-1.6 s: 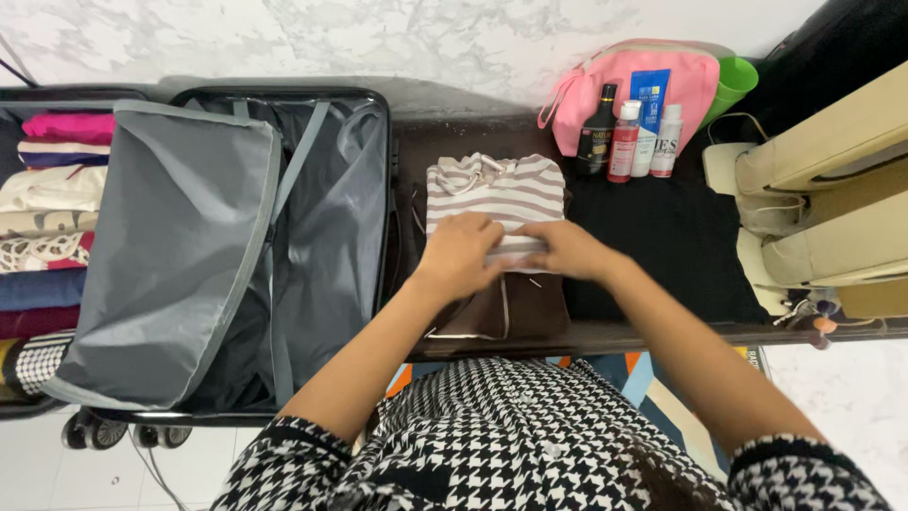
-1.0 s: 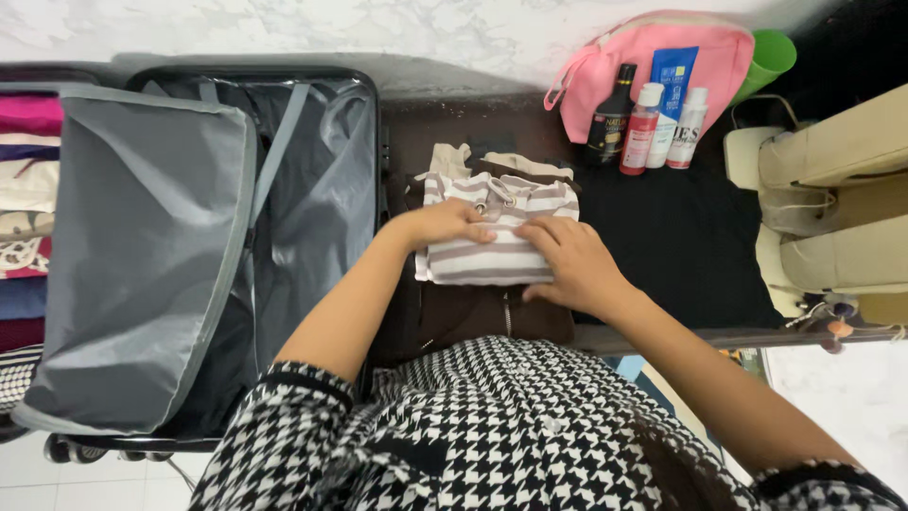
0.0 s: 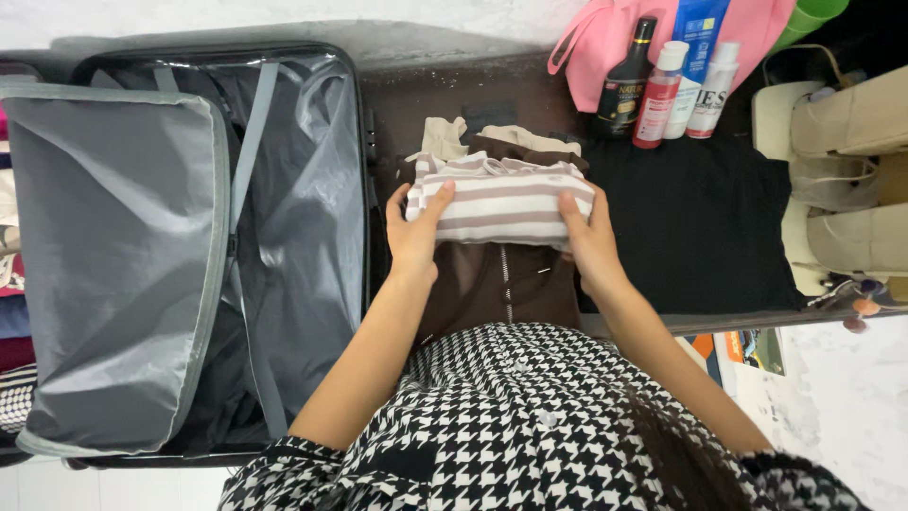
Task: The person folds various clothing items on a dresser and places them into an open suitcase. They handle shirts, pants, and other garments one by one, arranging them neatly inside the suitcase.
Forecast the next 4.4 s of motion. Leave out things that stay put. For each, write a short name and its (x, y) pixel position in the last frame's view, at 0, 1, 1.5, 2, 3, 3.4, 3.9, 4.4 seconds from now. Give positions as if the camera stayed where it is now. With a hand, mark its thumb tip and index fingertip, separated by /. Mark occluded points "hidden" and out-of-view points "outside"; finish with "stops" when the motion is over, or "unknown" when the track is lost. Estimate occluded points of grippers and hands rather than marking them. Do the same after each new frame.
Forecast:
white and mauve striped shirt: (499, 204) (392, 273) (152, 448) outside outside outside outside outside
left hand: (446, 190)/(413, 186) (296, 301)/(291, 269) outside/(30, 505) outside outside outside outside outside
right hand: (567, 197)/(571, 187) (460, 220)/(443, 213) (164, 373)/(161, 351) outside outside outside outside outside

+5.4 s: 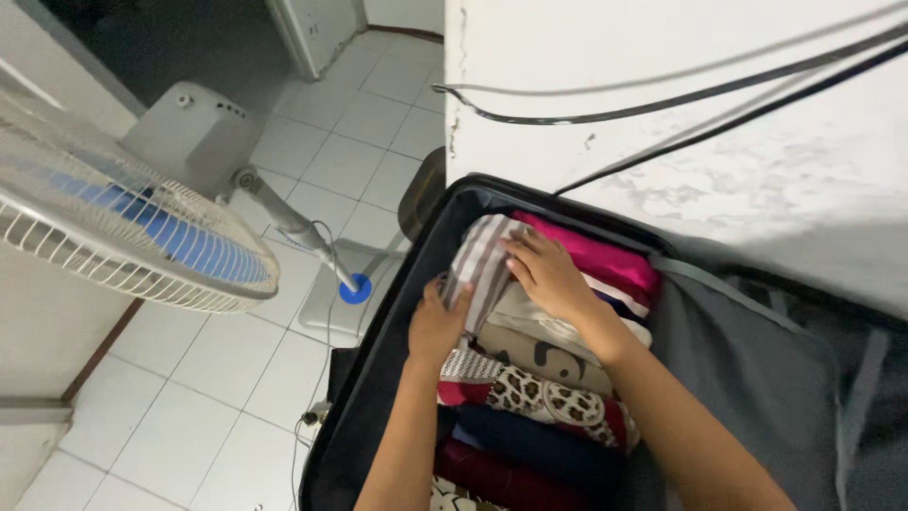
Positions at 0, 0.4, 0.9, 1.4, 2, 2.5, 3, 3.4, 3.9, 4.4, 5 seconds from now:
left hand: (470, 286)/(435, 277) (567, 343)/(559, 324) outside outside outside outside outside outside outside outside outside
right hand: (509, 260)/(503, 241) (654, 380)/(660, 345) outside outside outside outside outside outside outside outside outside

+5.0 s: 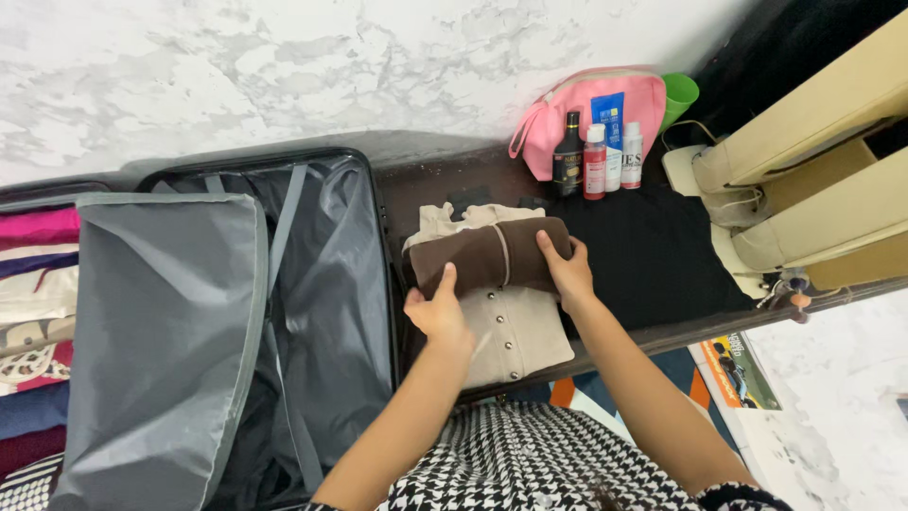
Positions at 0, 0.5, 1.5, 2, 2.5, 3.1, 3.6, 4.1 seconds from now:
brown zip-up top: (491, 257) (496, 255) (512, 296) (445, 379) (291, 430) outside outside outside
left hand: (449, 265)/(416, 285) (437, 244)/(447, 251) (427, 291)/(447, 277) (292, 390)/(353, 352) (60, 505)/(168, 433) outside outside outside
right hand: (540, 233)/(567, 235) (545, 230)/(538, 239) (613, 304)/(586, 285) (541, 406)/(512, 365) (354, 453)/(344, 405) outside/(27, 395) outside outside

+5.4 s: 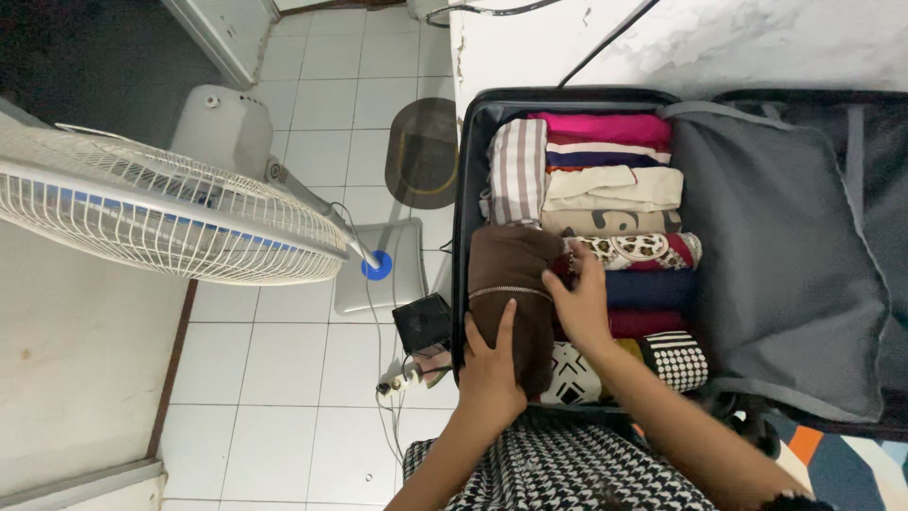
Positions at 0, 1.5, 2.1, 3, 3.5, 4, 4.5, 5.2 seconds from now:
brown zip-up top: (511, 301) (509, 289) (509, 298) (493, 259) (493, 259) hidden hidden hidden
left hand: (514, 390)/(508, 305) (531, 283)/(512, 242) (548, 294)/(531, 259) outside/(907, 398) outside outside outside outside
right hand: (545, 275)/(566, 242) (539, 276)/(544, 251) (566, 287)/(566, 262) outside outside outside outside outside

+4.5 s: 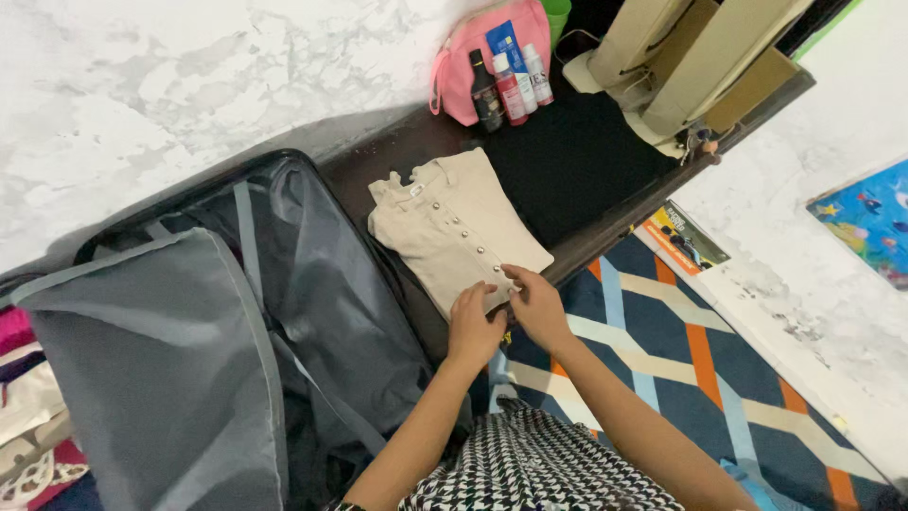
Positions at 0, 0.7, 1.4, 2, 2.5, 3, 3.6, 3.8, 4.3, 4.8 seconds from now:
beige buttoned top: (457, 230) (445, 230) (444, 235) (437, 226) (432, 222) (425, 212) (443, 207) (448, 209) (455, 226) (447, 268)
left hand: (502, 315)/(492, 286) (474, 291)/(477, 266) (445, 264)/(434, 256) (444, 262)/(424, 237) (432, 242)/(420, 237) (387, 216)/(396, 232) (396, 206)/(402, 201) (398, 211)/(402, 202) (412, 246)/(411, 238) (404, 309)/(397, 293)
right hand: (512, 293)/(505, 264) (506, 267)/(493, 259) (490, 289)/(463, 248) (467, 234)/(459, 197) (475, 215)/(452, 193) (465, 184)/(460, 151) (495, 155)/(475, 170) (512, 153)/(481, 170) (530, 174)/(505, 177) (517, 225)/(499, 214)

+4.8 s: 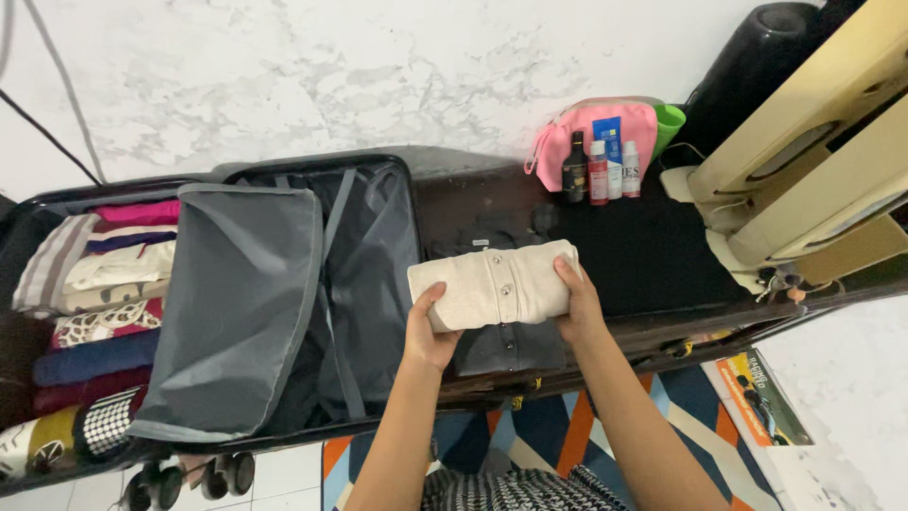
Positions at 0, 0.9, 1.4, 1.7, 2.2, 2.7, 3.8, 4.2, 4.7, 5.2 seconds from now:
beige buttoned top: (494, 285) (300, 320) (189, 383) (113, 428) (21, 392) (17, 276) (68, 250) (66, 265) (14, 242) (50, 258)
left hand: (440, 288)/(442, 280) (199, 314)/(249, 304) (63, 394)/(136, 362) outside/(63, 411) outside outside (26, 287)/(57, 285) (9, 289)/(39, 295) (24, 271)/outside (52, 280)/outside
right hand: (560, 260)/(551, 250) (375, 295)/(379, 282) (266, 342)/(272, 324) (182, 385)/(189, 366) (89, 350)/(121, 329) (81, 247)/(103, 236) (62, 194)/(90, 196) (89, 214)/(115, 211) (30, 201)/(70, 184) (46, 229)/(69, 216)

